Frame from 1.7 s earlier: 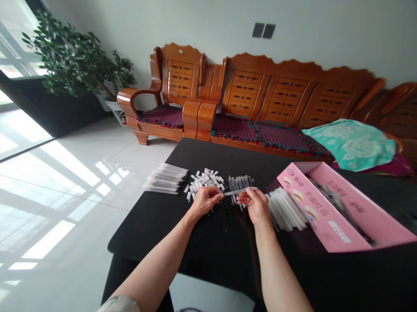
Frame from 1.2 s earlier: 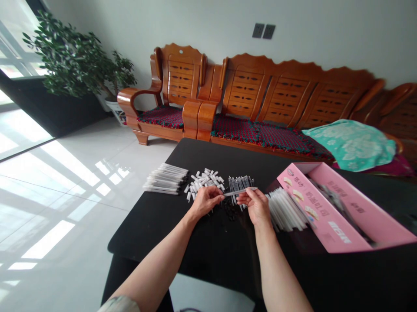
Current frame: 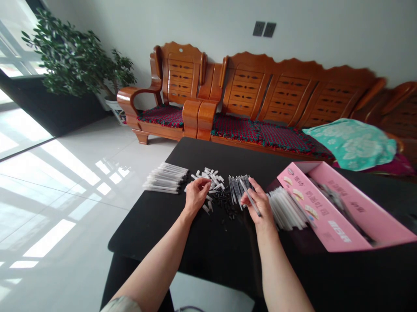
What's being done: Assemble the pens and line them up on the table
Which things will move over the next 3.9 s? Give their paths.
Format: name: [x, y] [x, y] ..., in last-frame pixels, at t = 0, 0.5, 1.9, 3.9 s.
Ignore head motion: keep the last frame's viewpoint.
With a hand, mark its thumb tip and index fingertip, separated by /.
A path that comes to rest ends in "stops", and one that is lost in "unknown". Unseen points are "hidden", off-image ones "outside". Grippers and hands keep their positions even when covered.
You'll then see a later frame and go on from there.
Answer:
translucent white pen barrel: [253, 203] [253, 201] [242, 192] [182, 168]
white pen cap: hidden hidden [223, 194] [165, 169]
left hand: [210, 184]/[211, 184] [213, 191]/[214, 192] [225, 195]/[224, 195] [165, 170]/[170, 168]
right hand: [250, 190]/[248, 183] [250, 192]/[249, 187] [241, 191]/[238, 190] [250, 187]/[245, 184]

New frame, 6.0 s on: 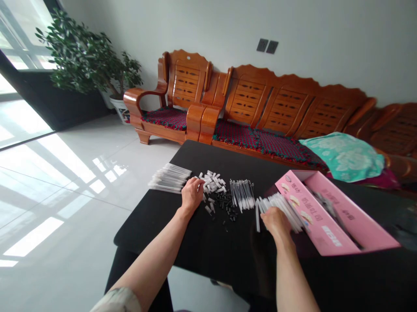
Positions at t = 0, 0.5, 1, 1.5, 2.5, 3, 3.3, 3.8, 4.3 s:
translucent white pen barrel: hidden [260, 190] [265, 193] [263, 193] [265, 193] [263, 193] [261, 193] [255, 193] [250, 195]
thin ink refill: hidden hidden hidden hidden [228, 194] [235, 195] [236, 195] [238, 196] [240, 196]
left hand: [202, 184]/[205, 184] [203, 184]/[205, 185] [232, 195]/[233, 198] [241, 199]/[238, 197] [224, 196]/[226, 196] [225, 198]/[227, 198] [226, 198]/[228, 199] [229, 199]/[230, 200] [231, 198]/[236, 193]
right hand: [265, 214]/[266, 218] [258, 192]/[259, 194] [256, 193]/[258, 193] [254, 193]/[256, 192] [261, 193]/[260, 192] [259, 193]/[258, 192] [257, 193]/[255, 193] [250, 194]/[249, 194] [249, 194]/[247, 194]

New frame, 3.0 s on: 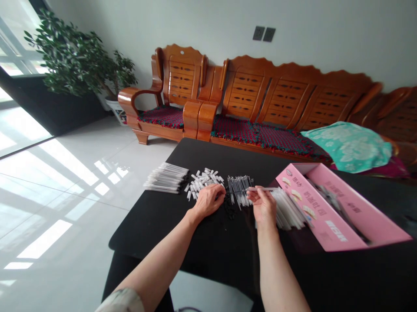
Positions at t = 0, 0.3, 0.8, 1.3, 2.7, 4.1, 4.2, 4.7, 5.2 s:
translucent white pen barrel: [262, 189] [260, 188] [254, 189] [248, 191] [256, 191] [247, 192] stops
left hand: [222, 195]/[225, 195] [224, 195]/[226, 196] [227, 196]/[228, 197] [228, 195]/[234, 190] [234, 205]/[236, 205] [231, 195]/[228, 193] stops
right hand: [258, 189]/[257, 187] [256, 189]/[254, 188] [249, 191]/[248, 190] [248, 191]/[246, 190] [255, 190]/[253, 189] [243, 193]/[242, 191] stops

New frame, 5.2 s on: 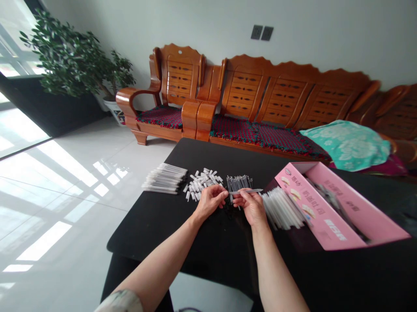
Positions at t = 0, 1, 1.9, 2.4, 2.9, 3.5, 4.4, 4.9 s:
left hand: [229, 193]/[226, 195] [228, 195]/[226, 195] [228, 195]/[227, 194] [228, 195]/[227, 195] [227, 196]/[226, 195] [214, 184]/[214, 186] [206, 198]/[211, 196] [208, 194]/[210, 192]

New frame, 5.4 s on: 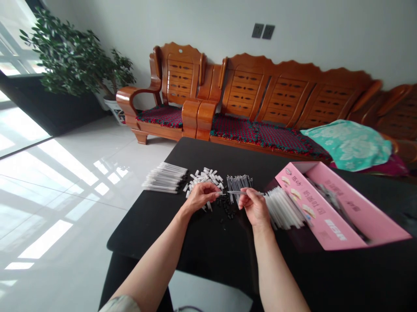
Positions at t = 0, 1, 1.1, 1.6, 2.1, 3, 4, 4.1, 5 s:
translucent white pen barrel: [244, 192] [243, 195] [243, 196] [243, 198] [232, 183] [161, 175] hidden hidden hidden
translucent white pen barrel: hidden hidden hidden hidden hidden hidden [264, 200] [263, 197] [257, 190]
white pen cap: [218, 193] [227, 197] [228, 198] [232, 201] [217, 185] hidden hidden hidden hidden
left hand: [220, 194]/[220, 193] [228, 198]/[226, 200] [229, 199]/[228, 201] [231, 202]/[229, 207] [217, 185]/[218, 185] [146, 170]/[149, 175] [203, 181]/[205, 182] [204, 183]/[205, 185] [222, 188]/[222, 186]
right hand: [248, 190]/[243, 190] [244, 192]/[241, 193] [244, 192]/[241, 193] [244, 193]/[242, 195] [251, 189]/[244, 187] [250, 190]/[244, 187] [266, 192]/[266, 197] [258, 198]/[262, 203] [255, 191]/[255, 194]

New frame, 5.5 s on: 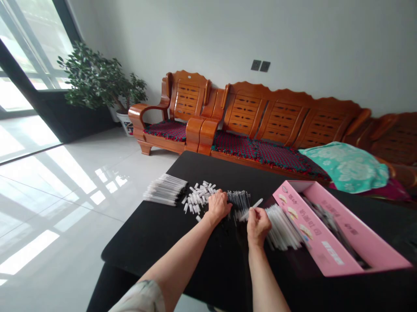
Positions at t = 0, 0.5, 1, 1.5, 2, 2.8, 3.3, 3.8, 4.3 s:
thin ink refill: hidden hidden [232, 189] [228, 204] [231, 209] [233, 210] hidden hidden hidden
left hand: [231, 205]/[227, 201] [231, 205]/[228, 202] [227, 197]/[228, 199] [220, 212]/[222, 211] [218, 215]/[222, 214] [221, 213]/[224, 210] [217, 207]/[219, 204] [235, 230]/[235, 230] [233, 220]/[233, 220]

